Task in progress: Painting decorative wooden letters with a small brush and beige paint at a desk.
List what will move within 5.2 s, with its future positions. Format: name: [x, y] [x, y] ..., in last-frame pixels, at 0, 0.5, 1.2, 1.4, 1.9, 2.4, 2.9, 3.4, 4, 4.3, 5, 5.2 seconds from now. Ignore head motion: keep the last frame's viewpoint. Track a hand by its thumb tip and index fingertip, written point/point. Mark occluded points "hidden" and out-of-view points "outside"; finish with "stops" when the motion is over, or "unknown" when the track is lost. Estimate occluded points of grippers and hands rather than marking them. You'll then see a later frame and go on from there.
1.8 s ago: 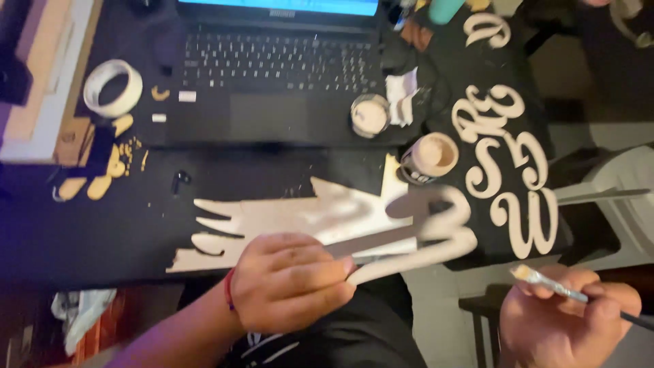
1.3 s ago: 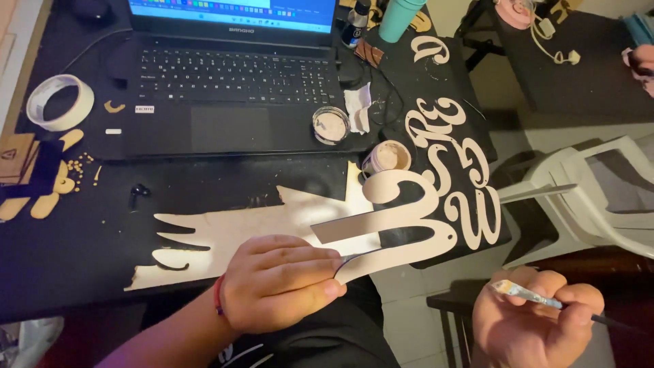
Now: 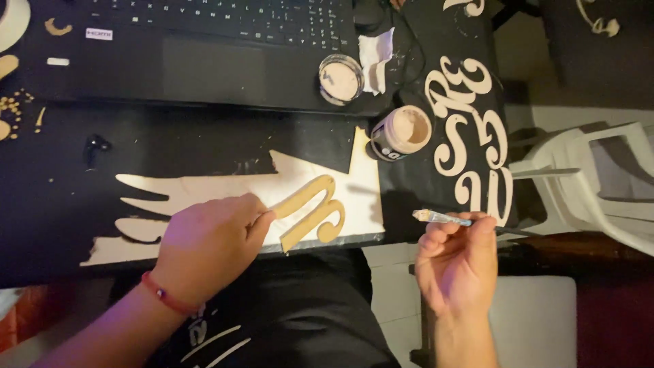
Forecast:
small black-handled paintbrush: [480, 224] [436, 214] [396, 178] [377, 187] [380, 185] [393, 181] [400, 172] [406, 173] [409, 179] [411, 185] [401, 185] [409, 183]
left hand: [271, 216]/[248, 230] [288, 255]/[270, 230] [285, 251]/[264, 228] [285, 251]/[263, 227] [286, 249]/[265, 224] stops
right hand: [489, 221]/[468, 220] [410, 209]/[415, 206] [352, 176]/[356, 177] [335, 189]/[339, 189] [336, 184]/[340, 185] [349, 180]/[352, 180] [356, 173]/[360, 175] [362, 172]/[367, 175] [365, 174]/[372, 178] [370, 180]/[376, 185] [356, 180]/[363, 184] [363, 178]/[371, 183]

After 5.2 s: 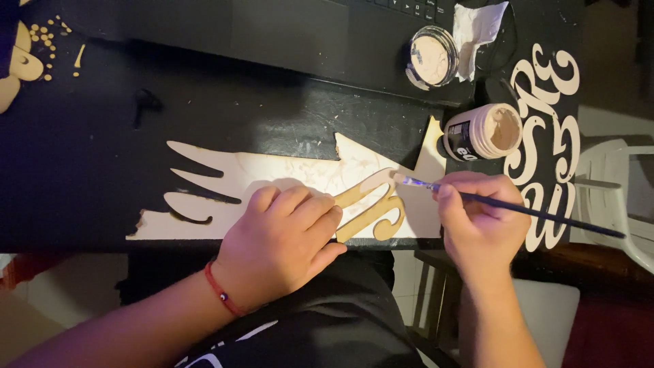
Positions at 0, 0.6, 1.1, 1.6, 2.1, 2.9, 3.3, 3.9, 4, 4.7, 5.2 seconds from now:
small black-handled paintbrush: [499, 203] [492, 214] [495, 220] [502, 218] [502, 192] [498, 201] [498, 217] [614, 150] [606, 147] [598, 130] [605, 136]
left hand: [344, 247]/[325, 225] [344, 247]/[326, 224] [344, 248]/[327, 225] [344, 247]/[326, 225] [343, 250]/[327, 224] [344, 247]/[326, 225] [344, 247]/[329, 224] [345, 258]/[339, 220] [342, 251]/[339, 217] [355, 247]/[344, 211] [357, 245]/[349, 210]
right hand: [441, 185]/[450, 193] [437, 195]/[445, 204] [439, 199]/[446, 208] [450, 197]/[457, 209] [452, 178]/[458, 191] [446, 187]/[454, 198] [447, 198]/[454, 208] [566, 134]/[570, 130] [559, 135]/[559, 133] [543, 116]/[540, 124] [580, 121]/[570, 137]

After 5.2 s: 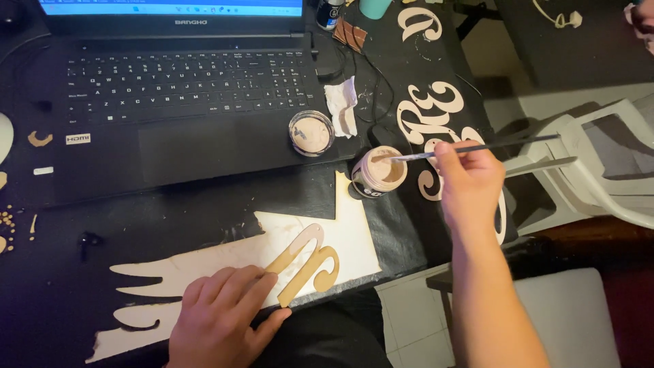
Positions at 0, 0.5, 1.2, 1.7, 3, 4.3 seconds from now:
wooden script letter n: [301, 265] [292, 266] [274, 277] [270, 277] [266, 277] [270, 274]
small black-handled paintbrush: [462, 149] [437, 223] [364, 247] [368, 245] [354, 269] [361, 267]
left hand: [289, 310]/[273, 280] [279, 321]/[272, 309] [253, 312]/[249, 322] [249, 317]/[255, 316] [247, 317]/[251, 318] [252, 314]/[254, 317]
right hand: [439, 144]/[439, 158] [416, 216]/[416, 227] [325, 248]/[326, 248] [330, 245]/[332, 246] [313, 263]/[317, 262] [325, 259]/[329, 259]

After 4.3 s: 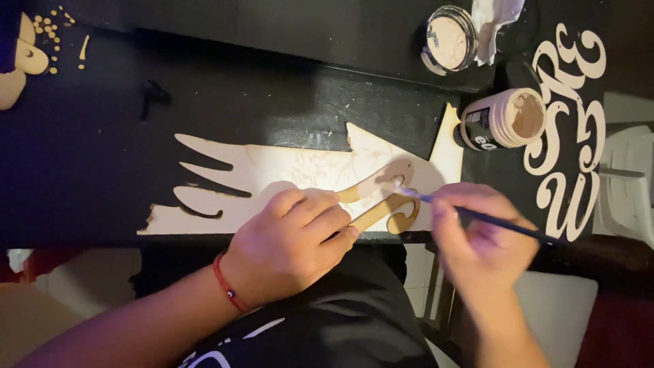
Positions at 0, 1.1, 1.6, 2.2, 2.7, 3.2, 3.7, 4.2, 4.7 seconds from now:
small black-handled paintbrush: [490, 220] [485, 202] [518, 224] [514, 228] [500, 232] [499, 235] [502, 220] [494, 230] [477, 261]
right hand: [440, 198]/[446, 199] [442, 186]/[446, 187] [476, 199]/[480, 203] [467, 204]/[472, 209] [454, 213]/[456, 220] [459, 207]/[462, 208] [457, 198]/[461, 204] [447, 205]/[453, 210] [432, 229]/[434, 230]

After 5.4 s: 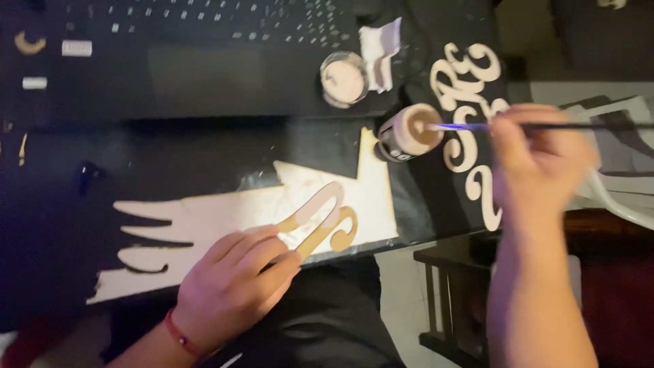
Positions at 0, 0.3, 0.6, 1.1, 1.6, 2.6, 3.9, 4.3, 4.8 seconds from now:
wooden script letter n: [319, 219] [321, 220] [327, 218] [326, 217] [326, 218] [305, 226] stops
small black-handled paintbrush: [531, 126] [501, 125] [506, 132] [491, 126] [508, 123] [386, 195] [384, 200] [384, 196] [376, 192]
left hand: [292, 254]/[288, 266] [285, 256]/[289, 266] [299, 259]/[297, 259] [299, 258]/[297, 252] [298, 259]/[296, 258] [281, 265]/[284, 262] [277, 260]/[280, 263] stops
right hand: [497, 117]/[502, 121] [457, 114]/[467, 117] [461, 119]/[466, 121] [451, 115]/[456, 120] [486, 112]/[480, 123] [340, 199]/[346, 200] [341, 202]/[348, 206] [342, 199]/[347, 201] [327, 201]/[334, 202]

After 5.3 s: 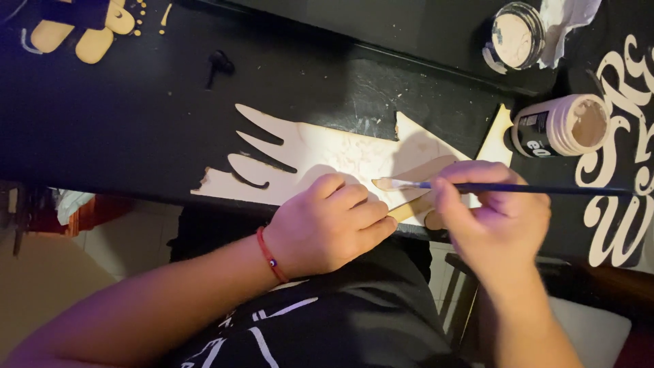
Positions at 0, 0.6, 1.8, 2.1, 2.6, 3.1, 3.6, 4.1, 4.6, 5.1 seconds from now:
small black-handled paintbrush: [511, 188] [520, 193] [499, 166] [503, 168] [501, 162] [524, 189] [528, 197] [509, 192] [554, 204] [570, 205]
right hand: [442, 178]/[448, 185] [456, 179]/[464, 187] [428, 176]/[427, 179] [439, 174]/[442, 177] [436, 167]/[437, 172] [453, 181]/[468, 182] [467, 184]/[481, 191] [449, 176]/[460, 183] [481, 185]/[493, 190] [495, 183]/[510, 191]

